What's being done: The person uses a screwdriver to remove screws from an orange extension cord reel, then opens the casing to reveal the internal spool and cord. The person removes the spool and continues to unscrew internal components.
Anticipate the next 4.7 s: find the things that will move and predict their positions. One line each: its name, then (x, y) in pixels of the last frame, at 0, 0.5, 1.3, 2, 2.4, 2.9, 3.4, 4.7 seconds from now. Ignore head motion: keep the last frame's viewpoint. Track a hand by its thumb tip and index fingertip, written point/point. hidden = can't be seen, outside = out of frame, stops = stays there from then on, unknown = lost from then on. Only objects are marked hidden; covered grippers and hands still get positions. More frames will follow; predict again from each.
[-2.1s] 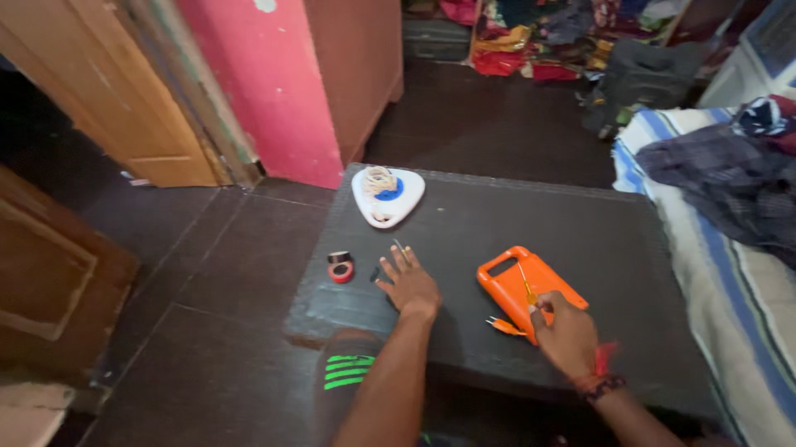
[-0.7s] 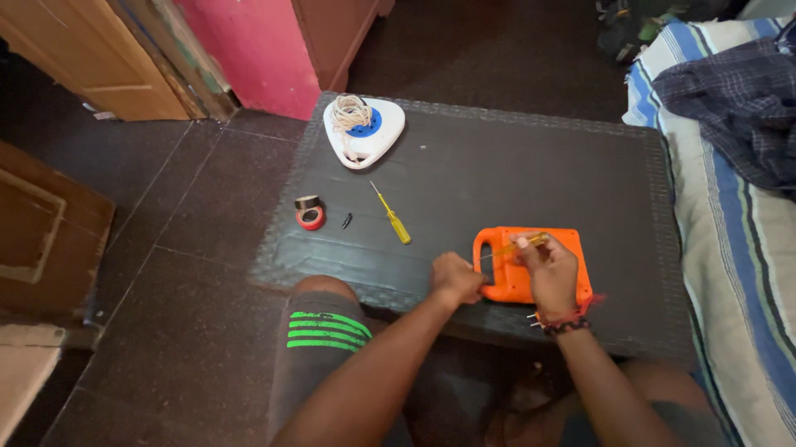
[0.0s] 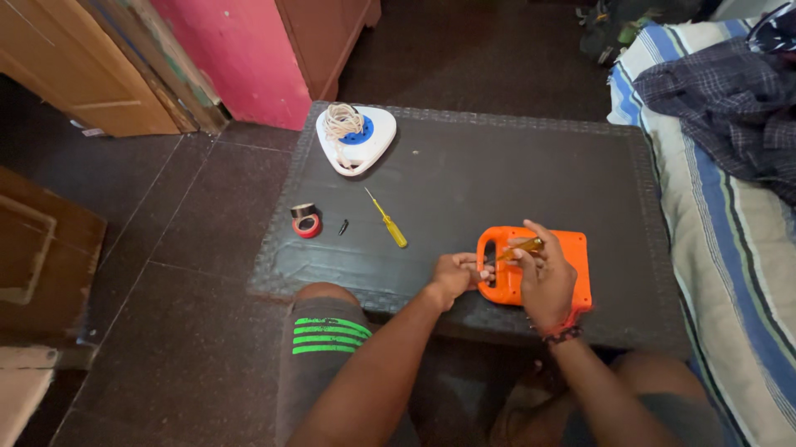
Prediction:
amber-handled tester screwdriver: (517, 252) (508, 251) (506, 250) (504, 250) (505, 250) (507, 248) (507, 248) (492, 246)
right hand: (520, 250)/(526, 222) (506, 249)/(512, 224) (502, 250)/(505, 225) (501, 249)/(505, 224) (501, 247)/(508, 222) (502, 244)/(510, 219) (501, 247)/(508, 220) (494, 239)/(491, 212)

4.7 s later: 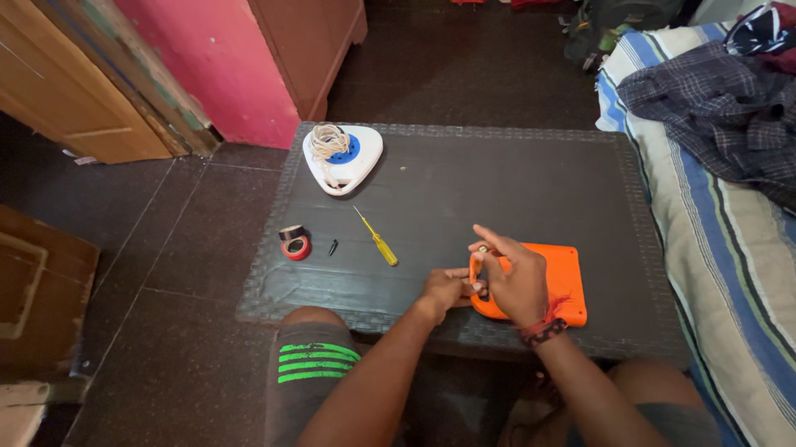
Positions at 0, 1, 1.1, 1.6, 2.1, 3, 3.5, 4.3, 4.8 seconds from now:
amber-handled tester screwdriver: (479, 261) (481, 259) (476, 260) (476, 260) (480, 258) (478, 258) (476, 262) (474, 263) (464, 274)

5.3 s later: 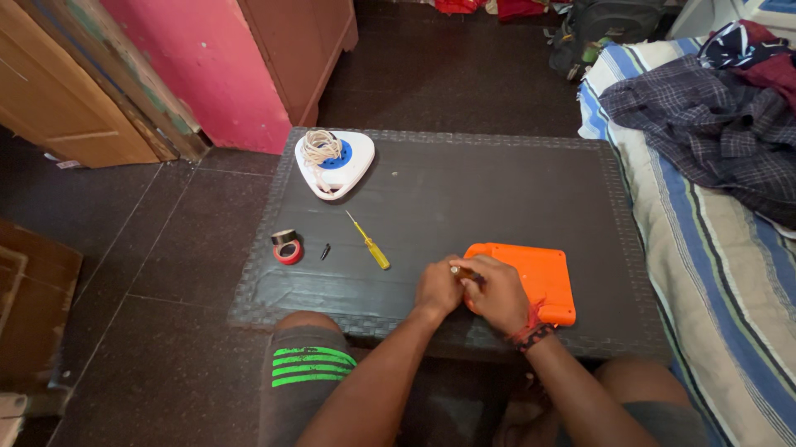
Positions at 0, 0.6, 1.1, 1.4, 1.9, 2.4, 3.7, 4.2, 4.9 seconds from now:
orange extension cord reel: (521, 283) (519, 273) (519, 273) (519, 273) (519, 273) (519, 273) (494, 275) (492, 268) (495, 275)
amber-handled tester screwdriver: (460, 273) (516, 244) (496, 246) (510, 246) (565, 267) (574, 232) (520, 234) (527, 220) (508, 222)
left hand: (464, 276)/(463, 266) (437, 251)/(433, 253) (352, 242)/(352, 243) (356, 259)/(354, 258) (392, 237)/(390, 231) (408, 243)/(400, 251) (460, 253)/(462, 238) (458, 255)/(462, 242) (457, 251)/(469, 243)
right hand: (462, 281)/(455, 260) (517, 240)/(516, 223) (497, 239)/(496, 224) (513, 240)/(513, 222) (573, 257)/(576, 234) (583, 220)/(588, 203) (526, 220)/(524, 212) (535, 212)/(539, 203) (510, 219)/(521, 208)

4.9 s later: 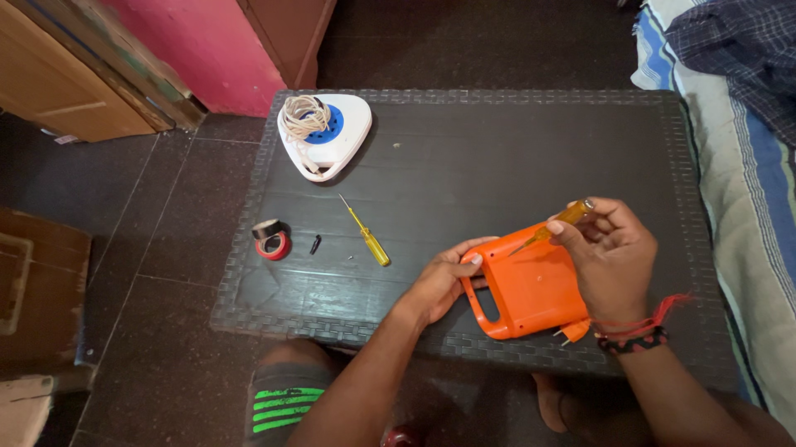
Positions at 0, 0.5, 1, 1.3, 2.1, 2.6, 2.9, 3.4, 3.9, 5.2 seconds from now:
amber-handled tester screwdriver: (552, 227) (556, 232) (528, 240) (526, 236) (512, 244) (504, 249) (503, 251) stops
left hand: (482, 255)/(498, 241) (477, 251)/(491, 238) (492, 267)/(491, 244) (487, 264)/(490, 244) (498, 272)/(497, 249) stops
right hand: (555, 224)/(571, 208) (557, 228)/(582, 202) (520, 241)/(535, 215) (521, 237)/(535, 209) (491, 255)/(500, 228) (501, 244)/(498, 221) (513, 242)/(494, 224) (509, 240)/(506, 225) (500, 247)/(493, 226) (500, 239)/(495, 222)

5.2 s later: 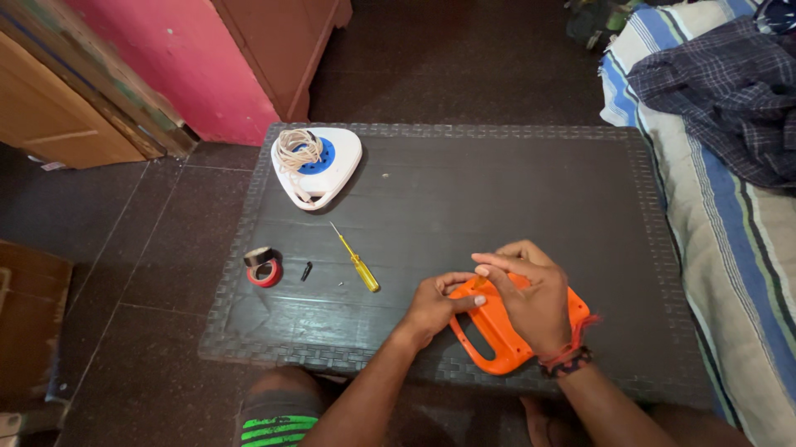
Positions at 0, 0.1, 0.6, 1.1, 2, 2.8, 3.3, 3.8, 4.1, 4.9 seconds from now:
right hand: (481, 267)/(477, 251) (486, 266)/(483, 251) (483, 274)/(474, 254) (486, 271)/(489, 253) (494, 265)/(486, 250) (489, 281)/(464, 263) (488, 278)/(471, 258) (496, 280)/(476, 260) (490, 275)/(479, 254) (484, 282)/(478, 258)

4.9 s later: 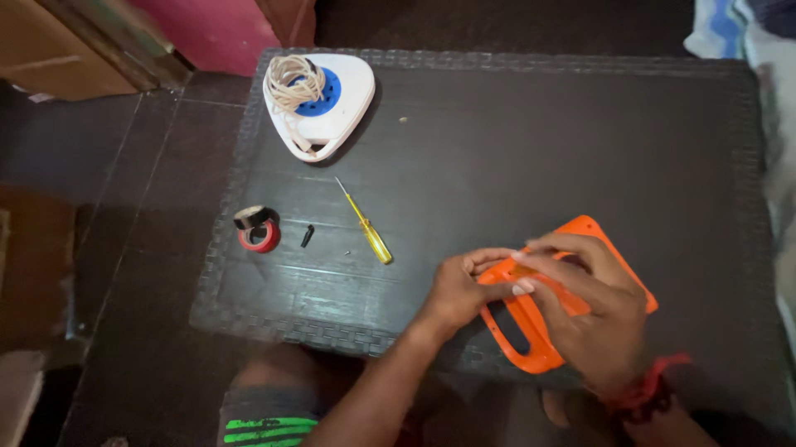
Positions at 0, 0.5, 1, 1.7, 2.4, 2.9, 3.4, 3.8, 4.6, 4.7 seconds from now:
orange extension cord reel: (563, 293) (558, 285) (560, 285) (544, 269) (566, 289) (556, 285) (556, 283) (550, 274) (548, 246) (550, 248)
amber-handled tester screwdriver: (522, 269) (520, 264) (521, 265) (510, 250) (533, 261) (545, 249) (522, 256) (610, 235) (588, 254) (579, 238)
left hand: (522, 286)/(515, 255) (514, 289)/(510, 254) (518, 287)/(515, 253) (512, 266)/(497, 239) (518, 271)/(508, 242) (513, 267)/(506, 239) (513, 268)/(505, 238) (484, 261)/(449, 263) (514, 253)/(466, 208) (524, 259)/(473, 216)
right hand: (524, 277)/(521, 247) (516, 282)/(525, 256) (518, 280)/(527, 255) (520, 239)/(517, 218) (522, 257)/(534, 216) (520, 244)/(517, 219) (525, 249)/(509, 228) (657, 196)/(648, 182) (602, 212)/(605, 194) (602, 209)/(612, 183)

